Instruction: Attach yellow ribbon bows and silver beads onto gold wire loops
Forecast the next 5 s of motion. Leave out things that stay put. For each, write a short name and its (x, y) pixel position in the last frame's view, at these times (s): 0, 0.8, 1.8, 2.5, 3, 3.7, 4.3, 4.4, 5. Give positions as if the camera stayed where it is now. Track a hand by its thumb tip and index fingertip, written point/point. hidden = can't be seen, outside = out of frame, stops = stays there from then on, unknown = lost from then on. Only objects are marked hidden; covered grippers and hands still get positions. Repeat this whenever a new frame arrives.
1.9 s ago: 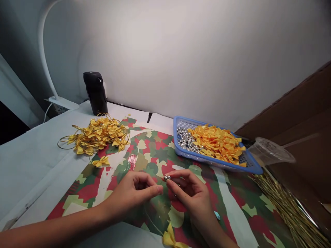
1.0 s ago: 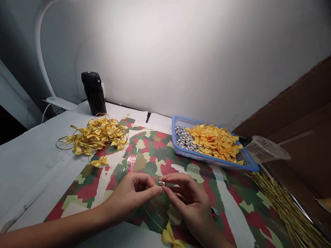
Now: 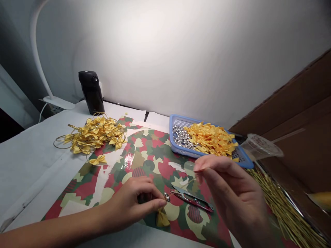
small silver bell bead: (167, 197) (169, 210) (142, 237) (158, 231) (169, 228) (171, 221) (170, 218) (170, 217) (171, 221)
yellow ribbon bow: (162, 216) (170, 206) (147, 236) (159, 236) (167, 236) (171, 229) (172, 230) (173, 230) (176, 235)
thin gold cord: (182, 187) (190, 200) (188, 218) (172, 238) (194, 245) (186, 218) hidden hidden hidden
left hand: (166, 202)/(165, 210) (168, 215)/(162, 198) outside/(150, 243) (151, 242)/(175, 237) (164, 236)/(168, 227) (167, 222)/(164, 231) (164, 215)/(163, 228) (162, 215)/(163, 227) (169, 224)/(168, 233)
right hand: (205, 169)/(202, 173) (214, 179)/(211, 186) (236, 191)/(232, 197) unknown

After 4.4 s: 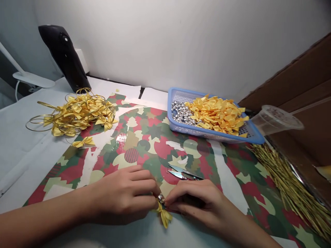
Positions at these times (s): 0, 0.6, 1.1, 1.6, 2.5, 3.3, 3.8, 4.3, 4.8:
yellow ribbon bow: (163, 213) (166, 217) (166, 218) (166, 218) (167, 219) stops
left hand: (152, 197)/(154, 208) (159, 207)/(159, 213) (160, 211)/(156, 218) (161, 210)/(155, 223) (166, 207)/(162, 213) (165, 210)/(161, 218) (165, 210)/(162, 219) (164, 208)/(162, 220) (164, 209)/(162, 217)
right hand: (169, 205)/(165, 210) (171, 210)/(166, 215) (177, 207)/(170, 215) (176, 207)/(171, 218) (179, 209)/(168, 224) (181, 210)/(171, 225) (181, 214)/(171, 228) (179, 209)/(171, 227) (180, 209)/(171, 226)

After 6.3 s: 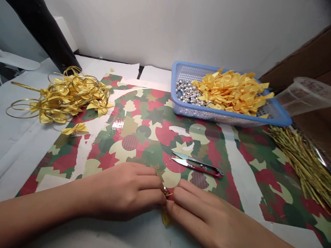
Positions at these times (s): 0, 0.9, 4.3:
yellow ribbon bow: (166, 216) (166, 198) (161, 194)
left hand: (165, 195)/(157, 203) (159, 191)/(160, 196) (150, 187)/(148, 196)
right hand: (177, 204)/(168, 215) (183, 209)/(168, 207) unknown

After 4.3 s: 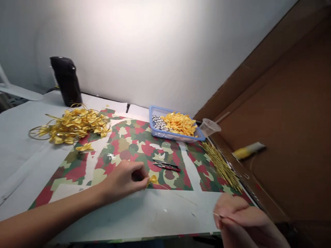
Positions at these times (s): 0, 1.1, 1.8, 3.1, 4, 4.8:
yellow ribbon bow: (153, 180) (157, 170) (147, 173) (147, 178) (146, 177) (143, 174)
thin gold cord: (184, 198) (159, 187) (135, 158) (147, 173) hidden hidden
gold wire loop strand: hidden hidden hidden (159, 177) (137, 177) (145, 165)
left hand: (146, 178)/(145, 184) (157, 184)/(156, 191) (134, 140)/(131, 143) (147, 174)/(149, 175) (142, 157)/(137, 154) (147, 160)/(146, 161)
right hand: (222, 210)/(224, 217) (159, 184)/(161, 185) (212, 158)/(213, 155) (159, 177)/(159, 174) (137, 210)/(137, 215) (150, 161)/(143, 158)

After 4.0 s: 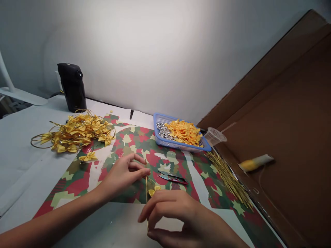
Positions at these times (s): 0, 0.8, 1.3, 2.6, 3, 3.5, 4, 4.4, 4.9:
gold wire loop strand: (147, 192) (155, 179) (155, 177) (157, 176) (163, 177) (163, 178) stops
left hand: (151, 170)/(144, 165) (157, 173)/(155, 174) (155, 175)/(153, 180) (154, 173)/(149, 177) (156, 174)/(156, 179) (159, 179)/(160, 183) (160, 179)/(159, 184) (158, 178)/(159, 184) (158, 177)/(156, 185)
right hand: (150, 235)/(150, 243) (161, 175)/(155, 173) (164, 170)/(162, 170) (168, 173)/(163, 171) (161, 170)/(161, 170) (160, 169)/(159, 170) stops

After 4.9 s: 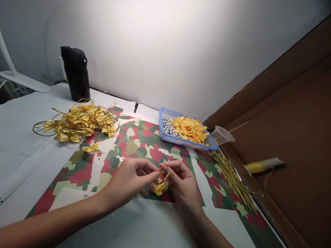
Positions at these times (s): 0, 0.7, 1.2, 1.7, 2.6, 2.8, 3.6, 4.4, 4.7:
yellow ribbon bow: (160, 187) (160, 187) (160, 186) (161, 186) (161, 193) (162, 196) stops
thin gold cord: hidden hidden hidden hidden (146, 161) (151, 168) (152, 170) stops
gold wire loop strand: (167, 176) (166, 179) (167, 180) (167, 179) (173, 205) (176, 210) (170, 207) (169, 202) (166, 197)
left hand: (162, 172)/(160, 180) (159, 173)/(158, 180) (158, 176)/(159, 182) (159, 175)/(160, 181) (160, 199)/(158, 198) (160, 205)/(161, 202) (165, 199)/(166, 198) (169, 195)/(165, 195) (166, 194)/(164, 193)
right hand: (163, 165)/(162, 167) (162, 168)/(160, 171) (164, 169)/(161, 174) (163, 169)/(163, 174) (172, 191)/(169, 196) (175, 197)/(172, 200) (172, 193)/(169, 201) (169, 191)/(165, 196) (177, 181)/(173, 180)

